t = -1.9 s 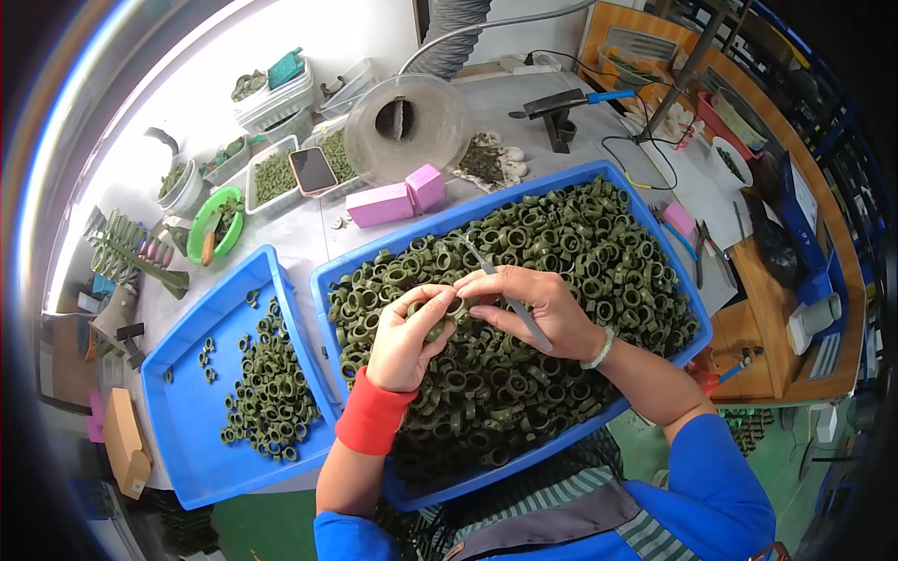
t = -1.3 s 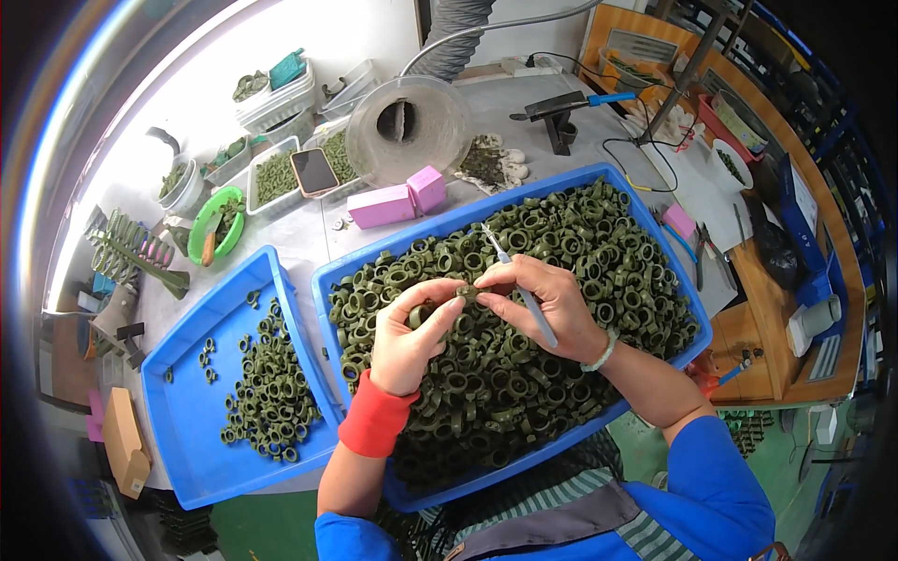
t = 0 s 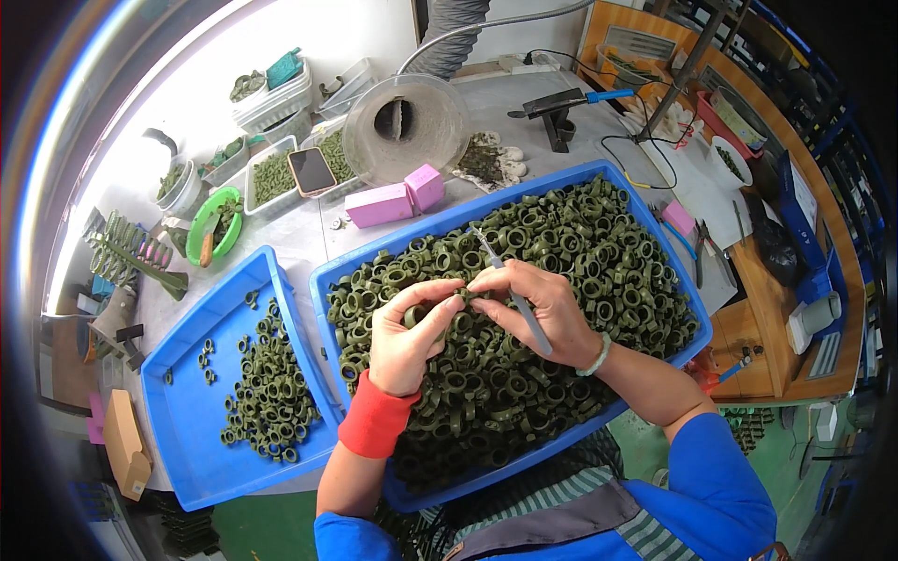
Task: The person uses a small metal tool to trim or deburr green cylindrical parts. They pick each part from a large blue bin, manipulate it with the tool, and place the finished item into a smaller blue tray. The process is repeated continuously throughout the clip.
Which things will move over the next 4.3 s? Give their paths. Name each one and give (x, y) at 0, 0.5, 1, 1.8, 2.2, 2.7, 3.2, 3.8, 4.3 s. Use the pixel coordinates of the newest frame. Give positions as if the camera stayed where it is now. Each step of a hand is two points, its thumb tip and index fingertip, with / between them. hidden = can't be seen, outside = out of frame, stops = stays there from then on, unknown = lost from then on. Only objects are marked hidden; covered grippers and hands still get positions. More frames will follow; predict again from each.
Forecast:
small metal trimming knife: (514, 290) (515, 288) (518, 284) (518, 284) (514, 286) (516, 284) (515, 286) (476, 305) (479, 304)
green plastic ring: (466, 295) (467, 294) (467, 296) (474, 300) (466, 295) (465, 299) (465, 304) (293, 301) hidden
left hand: (453, 304)/(455, 283) (452, 303)/(457, 286) (457, 309)/(456, 293) (466, 315)/(464, 300) (459, 308)/(459, 289) (449, 302)/(456, 288) (442, 298)/(450, 290) (288, 306)/(279, 291) (448, 341)/(442, 300)
right hand: (481, 306)/(479, 288) (483, 307)/(478, 289) (486, 300)/(476, 288) (488, 302)/(482, 295) (484, 305)/(478, 291) (484, 301)/(476, 290) (483, 295)/(473, 292) (468, 326)/(468, 316) (457, 328)/(461, 313)

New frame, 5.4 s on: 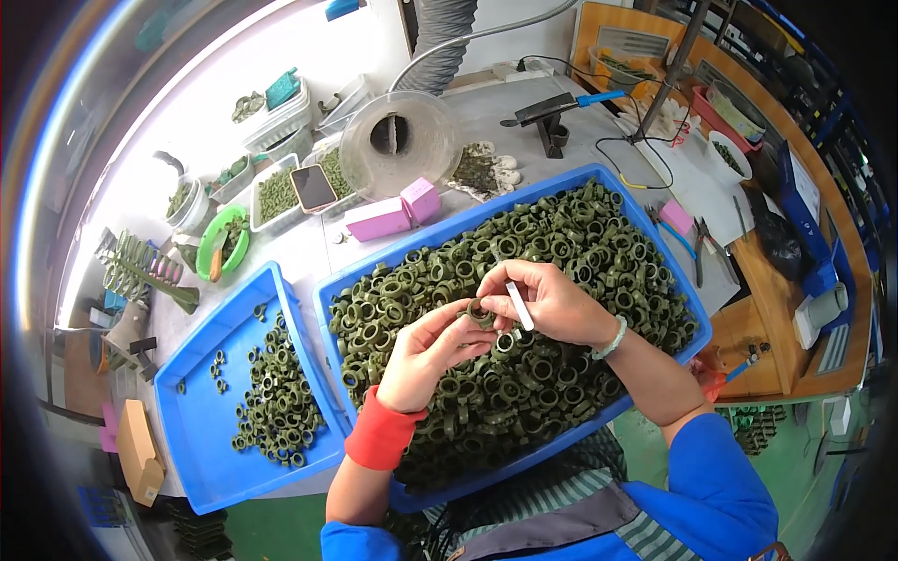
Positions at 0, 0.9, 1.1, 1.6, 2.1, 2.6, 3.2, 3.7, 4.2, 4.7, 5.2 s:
small metal trimming knife: (512, 289) (506, 288) (509, 290) (512, 338) (505, 296) (499, 301) (497, 306) (500, 310) (501, 300) stops
left hand: (463, 323)/(474, 301) (459, 326)/(451, 307) (462, 334)/(456, 314) (447, 321)/(447, 302) (452, 329)/(447, 308) (453, 327)/(451, 314) (451, 326)/(450, 309) (445, 326)/(449, 312) (453, 329)/(451, 310) (459, 332)/(459, 314) (457, 333)/(458, 317)
right hand: (487, 301)/(483, 301) (475, 318)/(484, 294) (480, 302)/(481, 294) (512, 334)/(504, 334) (484, 316)/(480, 296) (476, 322)/(474, 303) (476, 327)/(473, 308) (475, 330)/(474, 308) (474, 321)/(476, 302) stops

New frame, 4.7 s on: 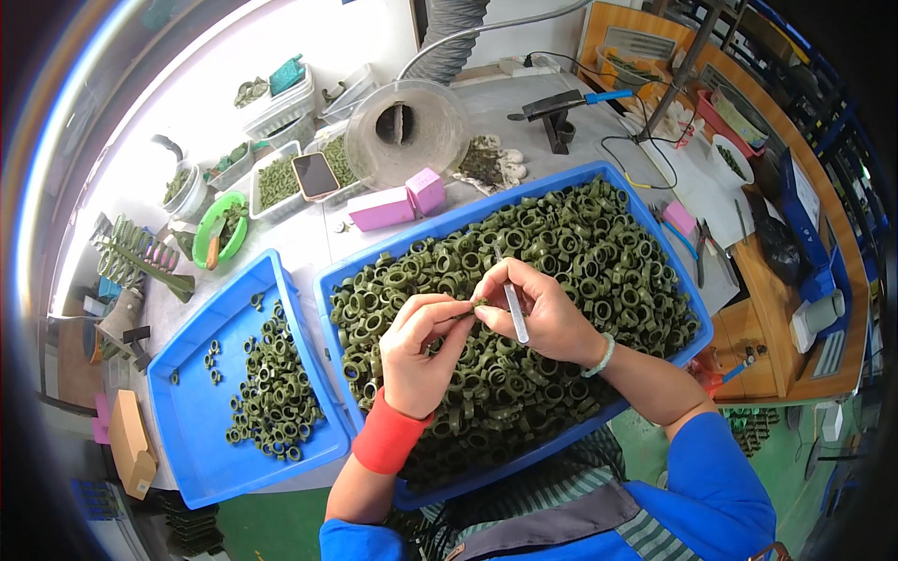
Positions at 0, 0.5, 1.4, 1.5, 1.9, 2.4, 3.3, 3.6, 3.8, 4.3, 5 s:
small metal trimming knife: (511, 295) (512, 294) (509, 314) (510, 320) (519, 298) (513, 329) (519, 292) (515, 292) stops
green plastic ring: (476, 307) (476, 308) (444, 297) (433, 307) hidden hidden hidden hidden hidden hidden hidden
left hand: (465, 325)/(466, 306) (463, 326)/(465, 309) (419, 297)/(432, 276) (417, 293)/(430, 279) (456, 318)/(464, 298) (449, 312)/(454, 296) (460, 321)/(461, 306) (454, 317)/(457, 302) (453, 318)/(455, 302) (461, 319)/(462, 304) (463, 323)/(464, 308)
right hand: (482, 314)/(487, 300) (480, 312)/(484, 299) (509, 337)/(508, 321) (511, 333)/(506, 322) (514, 323)/(517, 311) (508, 353)/(512, 333) (485, 305)/(506, 294) (485, 311)/(505, 295) (483, 312)/(504, 295) (486, 310)/(500, 293) (485, 320)/(484, 301)

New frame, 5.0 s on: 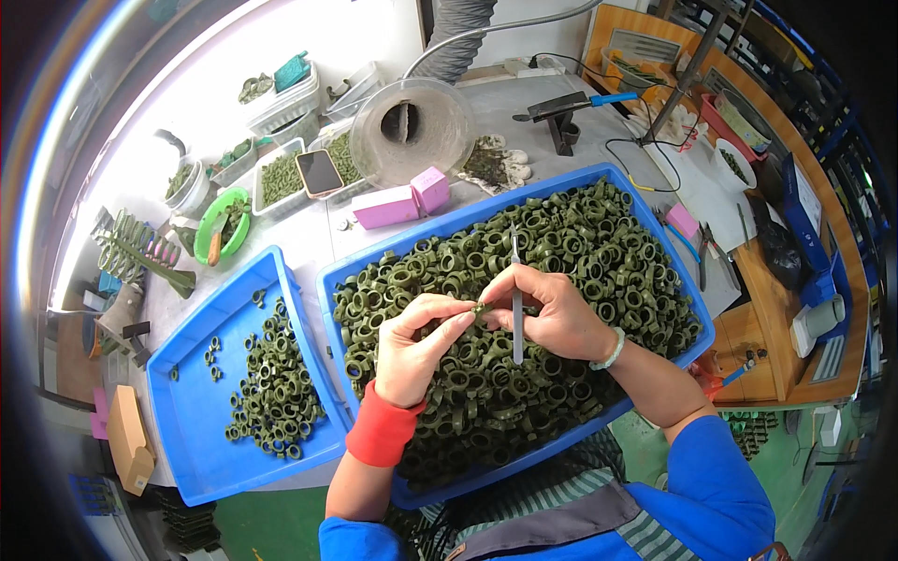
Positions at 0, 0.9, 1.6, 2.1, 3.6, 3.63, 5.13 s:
green plastic ring: (480, 309) (473, 303) (481, 312) (481, 312) (439, 325) (444, 327) (425, 323)

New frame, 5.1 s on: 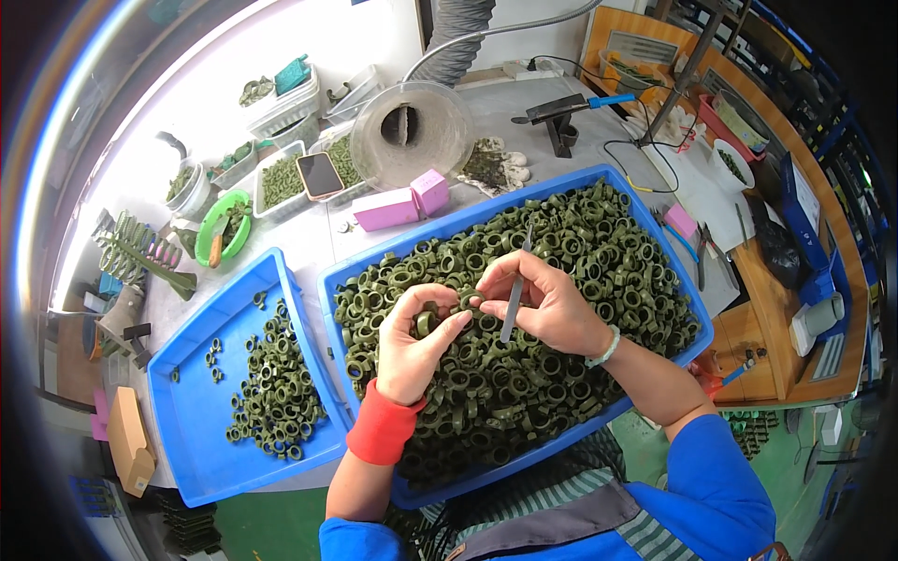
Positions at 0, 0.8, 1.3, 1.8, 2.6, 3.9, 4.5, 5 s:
small metal trimming knife: (516, 289) (520, 286) (502, 299) (506, 298) (544, 251) (502, 351) (518, 283) (515, 287)
left hand: (466, 320)/(454, 302) (453, 313)/(448, 288) (452, 308)/(449, 297) (458, 315)/(460, 297) (453, 311)/(457, 297) (444, 302)/(452, 286) (459, 310)/(461, 285) (457, 311)/(462, 295)
right hand: (489, 306)/(487, 285) (494, 297)/(491, 284) (486, 322)/(491, 308) (483, 314)/(487, 292) (539, 239)/(503, 249) (472, 353)/(475, 329) (482, 306)/(486, 288) (488, 302)/(481, 280)

